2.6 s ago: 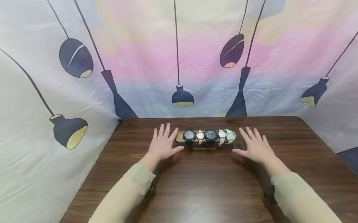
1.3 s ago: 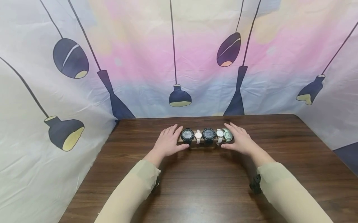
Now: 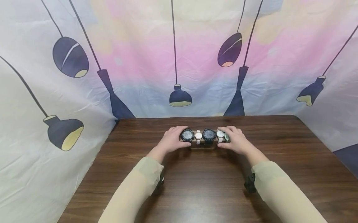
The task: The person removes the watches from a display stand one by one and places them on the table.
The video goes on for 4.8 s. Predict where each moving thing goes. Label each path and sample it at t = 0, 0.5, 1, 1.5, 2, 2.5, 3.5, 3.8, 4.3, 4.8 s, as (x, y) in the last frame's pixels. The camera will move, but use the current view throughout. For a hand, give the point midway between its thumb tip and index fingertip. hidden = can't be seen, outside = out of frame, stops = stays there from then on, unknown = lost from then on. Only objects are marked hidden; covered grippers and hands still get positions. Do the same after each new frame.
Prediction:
black digital sports watch: (187, 136) (188, 135) (186, 136) (184, 135) (183, 135) (180, 135) (174, 136) (173, 136) (171, 136) (169, 137)
left hand: (185, 136) (185, 136) (183, 137) (181, 137) (181, 136) (178, 136) (172, 136) (171, 136) (169, 137) (167, 138)

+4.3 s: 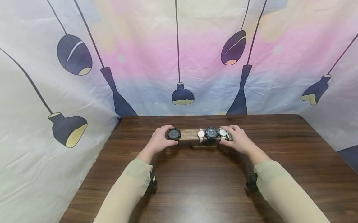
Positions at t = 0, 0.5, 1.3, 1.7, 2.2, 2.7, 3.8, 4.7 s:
black digital sports watch: (174, 134) (172, 135) (166, 139) (166, 141) (167, 148) (169, 153) (170, 160) (171, 161)
left hand: (171, 135) (170, 136) (164, 139) (164, 142) (163, 148) (166, 152) (164, 158) (162, 162)

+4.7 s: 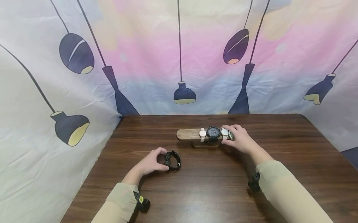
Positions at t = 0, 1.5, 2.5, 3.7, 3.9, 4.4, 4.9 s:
left hand: (164, 161) (164, 157) (162, 147) (167, 136) (168, 135) (176, 134) (180, 133)

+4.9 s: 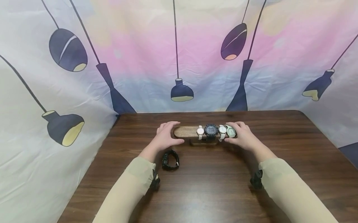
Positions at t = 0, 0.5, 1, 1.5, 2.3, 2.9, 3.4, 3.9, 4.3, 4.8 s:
left hand: (178, 132) (188, 130) (192, 131) (197, 130) (199, 131) (198, 132) (196, 132) (195, 132) (191, 132) (191, 132)

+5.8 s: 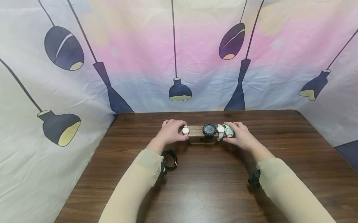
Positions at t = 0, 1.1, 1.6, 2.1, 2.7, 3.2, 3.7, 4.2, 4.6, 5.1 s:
small rose-gold watch with pale strap: (186, 131) (182, 131) (182, 131) (180, 131) (177, 130) (173, 131) (168, 134) (168, 136) (171, 141) (177, 146)
left hand: (183, 132) (180, 132) (180, 132) (179, 132) (175, 132) (172, 132) (168, 134) (167, 136) (169, 141) (175, 145)

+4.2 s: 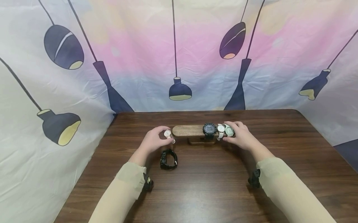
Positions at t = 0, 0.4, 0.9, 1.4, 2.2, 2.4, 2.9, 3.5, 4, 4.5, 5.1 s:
small rose-gold watch with pale strap: (168, 135) (171, 140) (178, 145) (183, 152) (186, 156) (187, 156) (190, 157) stops
left hand: (167, 135) (170, 141) (175, 145) (180, 152) (181, 158) (180, 158) (181, 159) (182, 162) (182, 163) (184, 163) (186, 150)

